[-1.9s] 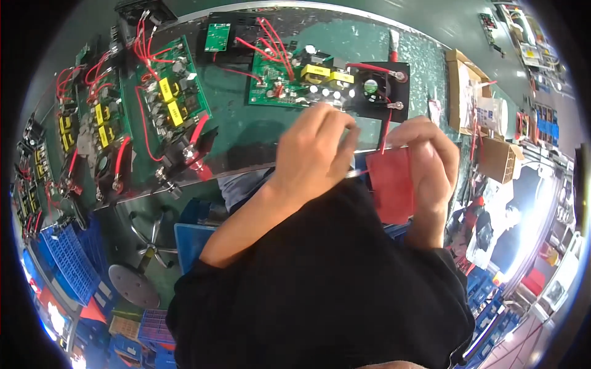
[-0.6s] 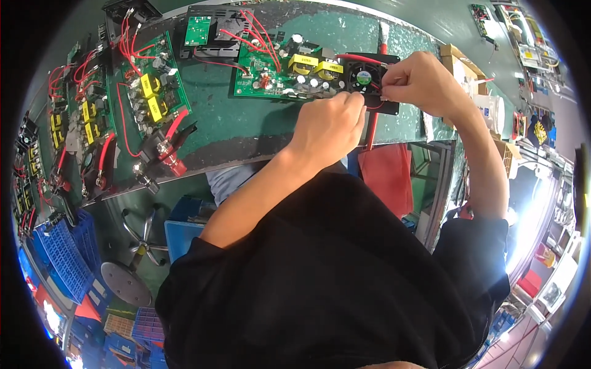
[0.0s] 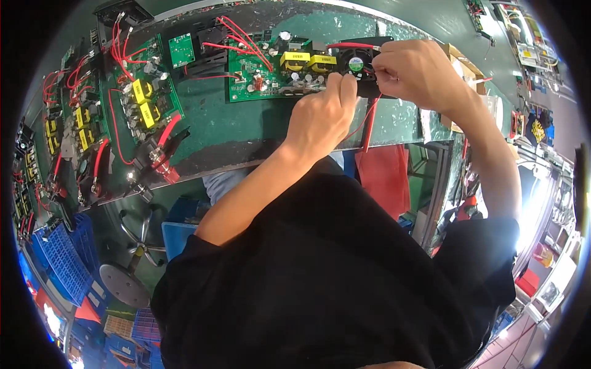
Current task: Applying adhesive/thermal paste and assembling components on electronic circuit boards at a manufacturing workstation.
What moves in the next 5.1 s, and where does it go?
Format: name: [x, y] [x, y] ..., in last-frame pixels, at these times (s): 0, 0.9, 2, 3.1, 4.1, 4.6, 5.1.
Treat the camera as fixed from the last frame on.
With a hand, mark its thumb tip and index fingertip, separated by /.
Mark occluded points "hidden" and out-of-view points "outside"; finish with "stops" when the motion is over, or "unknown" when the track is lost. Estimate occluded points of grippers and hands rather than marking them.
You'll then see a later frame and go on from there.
green circuit board with yellow transformers and black fan panel: [297, 69] [293, 69] [267, 59] [261, 53] [287, 59] [285, 51] [295, 54]
left hand: [364, 102]/[347, 85] [357, 94]/[349, 90] [370, 55]/[367, 51] [352, 55]/[340, 43] [314, 21]/[317, 22] [337, 8]/[353, 9] outside
right hand: [390, 72]/[392, 67] [392, 53]/[387, 45] [375, 94]/[372, 91] [352, 85]/[361, 79] [370, 62]/[376, 50] [366, 36]/[370, 31] [387, 27]/[390, 20]

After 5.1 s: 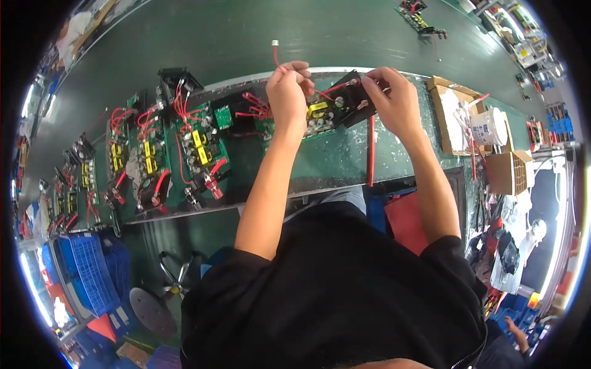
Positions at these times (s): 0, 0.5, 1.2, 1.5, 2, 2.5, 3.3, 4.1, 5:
green circuit board with yellow transformers and black fan panel: [418, 20] [418, 20] [418, 20] [418, 20] [418, 20] [418, 20] [418, 20] [418, 20] [379, 43]
left hand: [302, 75]/[310, 66] [283, 110]/[285, 109] [296, 154]/[301, 148] [300, 155]/[308, 156] [300, 145]/[304, 146] [287, 153]/[285, 153] [281, 155]/[279, 143] [284, 156]/[279, 144] [269, 156]/[270, 151]
right hand: [365, 82]/[368, 75] [309, 118]/[300, 107] [314, 149]/[302, 141] [318, 151]/[306, 144] [317, 144]/[310, 135] [312, 130]/[308, 124] [301, 133]/[291, 117] [305, 125]/[296, 105] [418, 46]/[415, 49]

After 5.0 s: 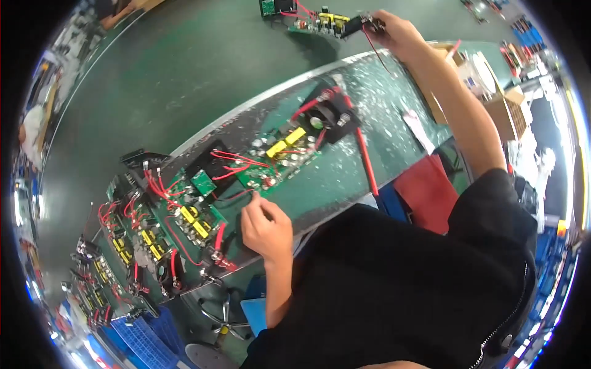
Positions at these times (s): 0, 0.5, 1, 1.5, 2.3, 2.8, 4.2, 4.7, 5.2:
green circuit board with yellow transformers and black fan panel: [331, 23] [345, 52] stops
white adhesive tube with red print: [417, 130] [425, 130] [474, 143] [331, 99] [244, 154] [251, 146] [241, 161] [258, 152] [258, 154]
left hand: [263, 198]/[262, 192] [266, 169]/[261, 162] [239, 147]/[234, 148] [314, 189]/[315, 176] [320, 196]/[317, 185] stops
right hand: [376, 14]/[373, 18] [420, 131]/[432, 127] [475, 149]/[470, 140] [386, 63]/[364, 61] [286, 130]/[282, 115] [298, 124]/[294, 116] [289, 133]/[289, 119] [294, 120]/[299, 110] [297, 126]/[303, 110]

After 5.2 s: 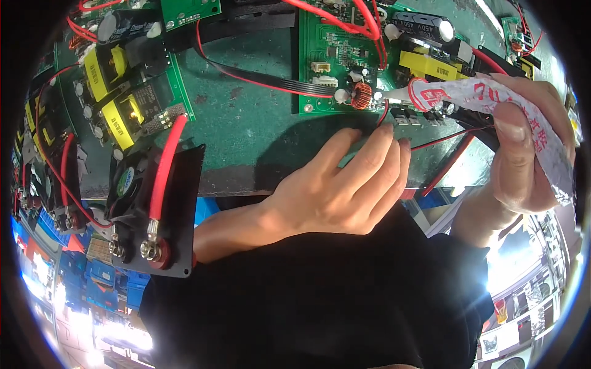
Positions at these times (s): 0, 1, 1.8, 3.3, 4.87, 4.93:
white adhesive tube with red print: [499, 103] [510, 108] [505, 106] [508, 183] [500, 201] [500, 201]
left hand: [386, 159]/[396, 147] [389, 163]/[396, 149] [391, 161]/[399, 149] [365, 138]/[393, 129] [419, 174]/[444, 170] [441, 178]/[470, 170]
right hand: [500, 93]/[503, 72] [456, 110]/[464, 78] [450, 102]/[458, 65] [508, 185]/[505, 170] [501, 185]/[500, 178] [523, 171]/[520, 163]

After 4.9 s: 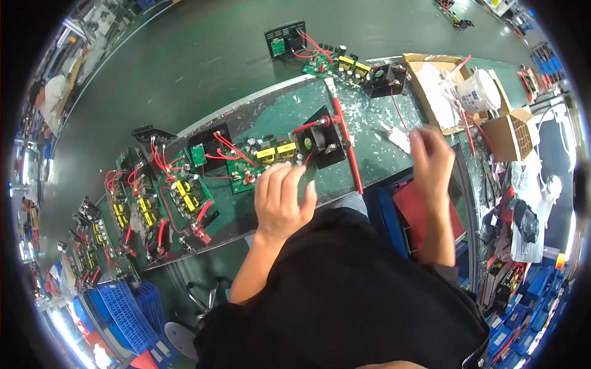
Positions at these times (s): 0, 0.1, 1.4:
green circuit board with yellow transformers and black fan panel: [348, 68] [348, 68] [121, 156]
left hand: [309, 182]/[304, 168] [327, 174]/[316, 154] [204, 264]/[203, 266]
right hand: [414, 133]/[417, 131] [419, 104]/[427, 102] [143, 181]/[133, 167]

